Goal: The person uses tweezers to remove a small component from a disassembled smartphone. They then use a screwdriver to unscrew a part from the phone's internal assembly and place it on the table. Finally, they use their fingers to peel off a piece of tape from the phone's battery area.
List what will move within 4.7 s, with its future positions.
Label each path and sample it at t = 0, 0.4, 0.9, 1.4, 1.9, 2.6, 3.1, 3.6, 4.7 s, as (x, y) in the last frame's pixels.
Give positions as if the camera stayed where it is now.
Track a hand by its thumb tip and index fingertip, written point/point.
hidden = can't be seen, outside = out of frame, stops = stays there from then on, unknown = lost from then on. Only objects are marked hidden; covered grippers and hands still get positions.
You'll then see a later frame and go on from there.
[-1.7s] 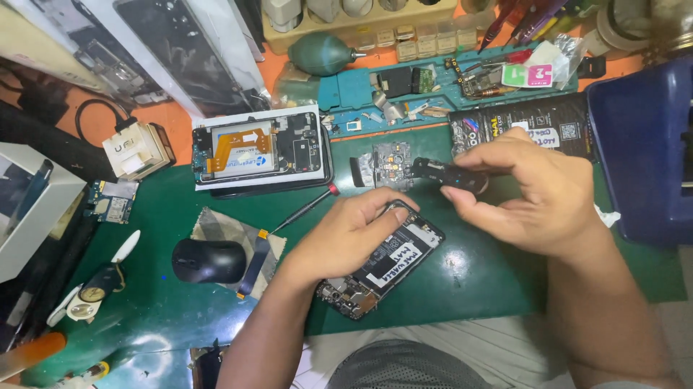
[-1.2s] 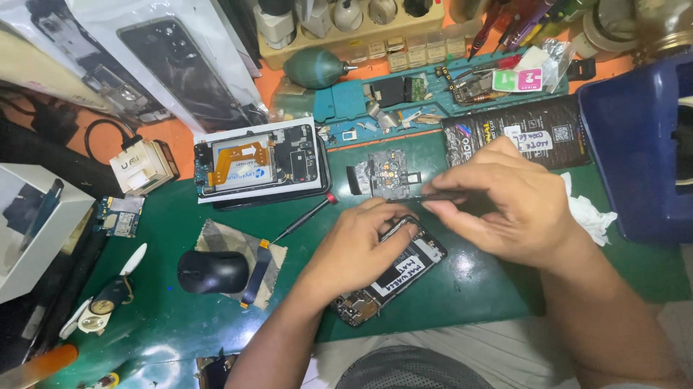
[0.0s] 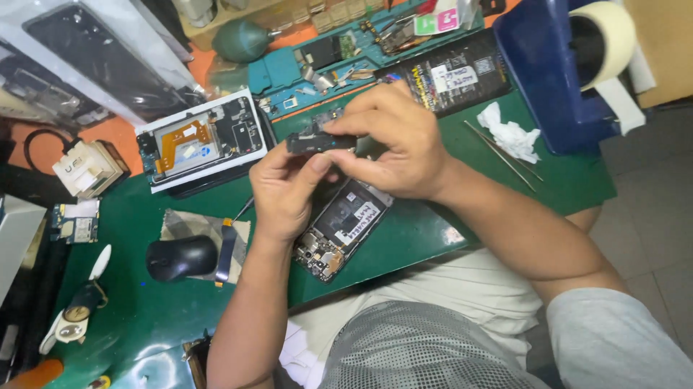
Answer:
small black phone speaker module: (322, 142) (306, 148) (315, 152) (307, 149) (294, 146) (309, 150) (308, 153) (318, 158) (314, 157)
metal tweezers: (505, 155) (505, 155) (485, 161) (407, 151) (238, 129) (251, 111) (249, 120) (271, 125) (302, 138)
left hand: (328, 158)/(327, 145) (303, 156)/(301, 156) (316, 164)/(305, 160) (311, 156)/(302, 158) (297, 148)/(282, 159) (313, 153)/(294, 163) (311, 157)/(296, 163) (326, 164)/(304, 163) (323, 166)/(302, 163)
right hand: (327, 151)/(331, 127) (466, 169)/(480, 148) (511, 170)/(517, 152) (577, 121)/(567, 123) (343, 140)/(329, 122) (349, 139)/(330, 132) (345, 140)/(335, 138) (355, 142)/(340, 135) (360, 173)/(351, 145)

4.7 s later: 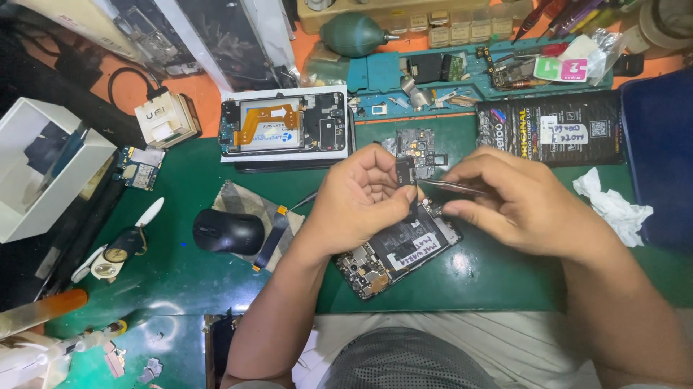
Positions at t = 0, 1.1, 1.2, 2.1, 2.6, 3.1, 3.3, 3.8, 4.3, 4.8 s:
metal tweezers: (458, 188) (459, 186) (451, 180) (449, 159) hidden hidden hidden hidden hidden hidden
left hand: (415, 195)/(395, 186) (414, 195)/(394, 188) (413, 195)/(394, 186) (410, 180)/(399, 171) (414, 179)/(400, 174) (409, 176)/(395, 170) (414, 180)/(399, 176) (415, 181)/(401, 177) (415, 181)/(401, 178) (412, 184)/(387, 182)
right hand: (450, 213)/(449, 181) (452, 212)/(458, 168) (453, 194)/(457, 175) (471, 179)/(457, 160) (474, 184)/(469, 182) (590, 192)/(575, 192) (551, 216)/(551, 205) (569, 224)/(567, 222) (556, 217)/(554, 217) (555, 209)/(566, 183)

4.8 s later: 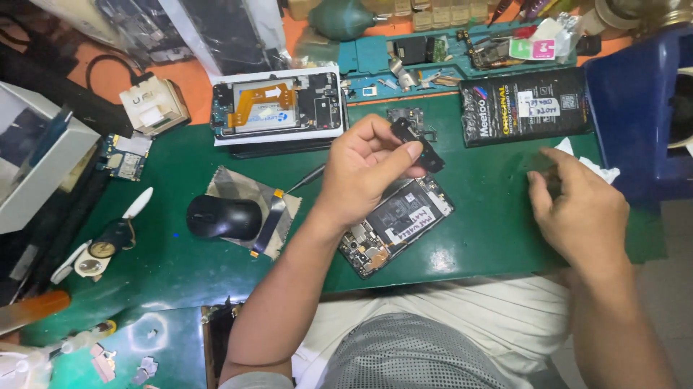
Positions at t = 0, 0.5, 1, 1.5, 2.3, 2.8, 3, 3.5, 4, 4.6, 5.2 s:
right hand: (539, 175)/(548, 150) (531, 120)/(524, 83) (451, 139)/(440, 126) (454, 141)/(440, 129) (455, 143)/(443, 135) (449, 148)/(439, 139) (454, 142)/(444, 129) (455, 137)/(446, 129) (453, 140)/(446, 130) (452, 145)/(440, 135) (451, 157)/(437, 146)

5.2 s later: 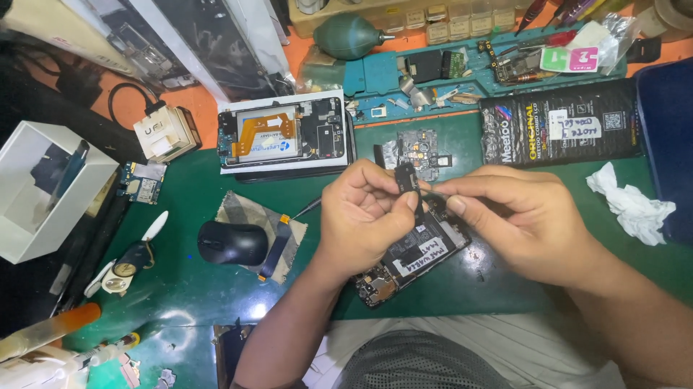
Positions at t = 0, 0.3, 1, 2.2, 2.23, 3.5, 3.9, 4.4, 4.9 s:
small black phone speaker module: (409, 190) (411, 190) (409, 185) (408, 186) (406, 185) (410, 190) (438, 252) outside (459, 329)
metal tweezers: (437, 194) (439, 195) (441, 182) (459, 195) (456, 193) hidden hidden hidden hidden
left hand: (414, 200)/(394, 196) (415, 200)/(395, 196) (413, 196)/(394, 193) (412, 195)/(393, 191) (411, 195)/(392, 191) (411, 195)/(392, 194) (454, 250)/(457, 247) outside (459, 332)/(429, 300)
right hand: (453, 206)/(439, 192) (454, 205)/(437, 197) (457, 183)/(447, 174) (453, 211)/(457, 189) (453, 207)/(454, 188) (506, 201)/(504, 198) (568, 241)/(560, 240) (565, 231)/(594, 218) (567, 247)/(570, 247)

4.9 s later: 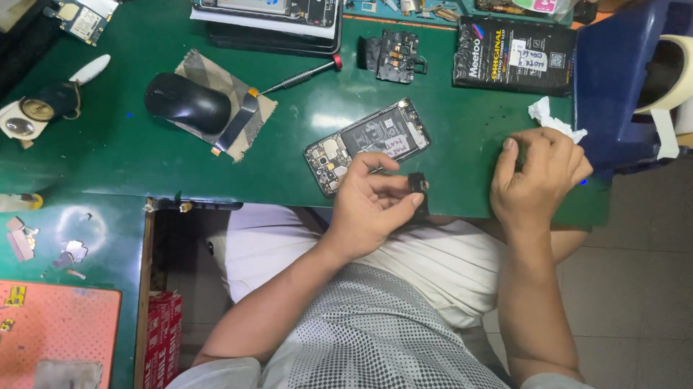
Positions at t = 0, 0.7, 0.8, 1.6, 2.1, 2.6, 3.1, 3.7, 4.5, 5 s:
small black phone speaker module: (418, 197) (317, 185) (284, 181) (287, 89) (295, 87) (300, 89) (299, 89) (291, 88) (278, 104) (281, 105)
precision screwdriver with red cap: (304, 76) (304, 76) (304, 76) (341, 103) (332, 100) (326, 99) (336, 107) (330, 103) (328, 126) (328, 124)
left hand: (418, 199)/(394, 169) (321, 189)/(292, 151) (286, 185)/(254, 151) (293, 98)/(276, 72) (298, 94)/(283, 71) (302, 97)/(293, 77) (301, 98)/(292, 77) (294, 96)/(283, 79) (291, 128)/(271, 124) (293, 117)/(281, 122)
right hand: (514, 141)/(515, 143) (346, 106)/(336, 94) (307, 86)/(293, 60) (347, 105)/(341, 94) (345, 105)/(339, 92) (351, 100)/(333, 102) (347, 112)/(336, 90) (344, 107)/(343, 102) (342, 138)/(343, 124) (343, 134)/(336, 120)

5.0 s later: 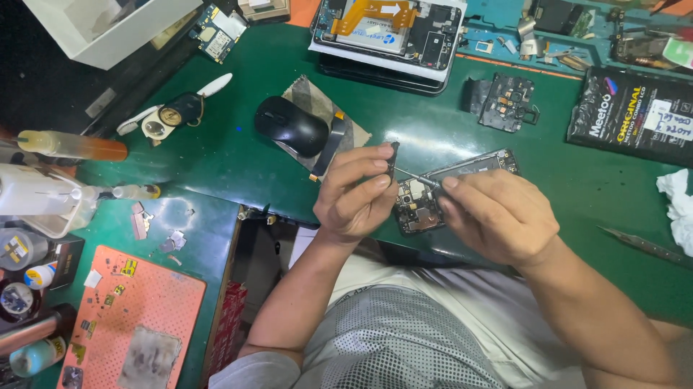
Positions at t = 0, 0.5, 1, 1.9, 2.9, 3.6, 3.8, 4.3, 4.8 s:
small black phone speaker module: (392, 162) (393, 159) (392, 156) (391, 155) (393, 142) (447, 133) (439, 142) (401, 185) (508, 263)
precision screwdriver with red cap: (432, 184) (431, 181) (429, 182) (427, 183) (469, 155) (494, 146) (487, 161) (514, 152) (580, 248)
left hand: (399, 172)/(390, 181) (391, 158)/(388, 167) (393, 164)/(387, 172) (390, 163)/(387, 172) (396, 150)/(400, 163) (437, 155)/(409, 123) (436, 155)/(423, 116) (420, 193)/(405, 179) (509, 263)/(512, 265)
right hand: (447, 197)/(443, 183) (442, 193)/(437, 181) (443, 196)/(438, 183) (436, 196)/(436, 183) (478, 162)/(479, 140) (471, 153)/(474, 155) (462, 164)/(467, 164) (483, 152)/(486, 136) (581, 261)/(593, 246)

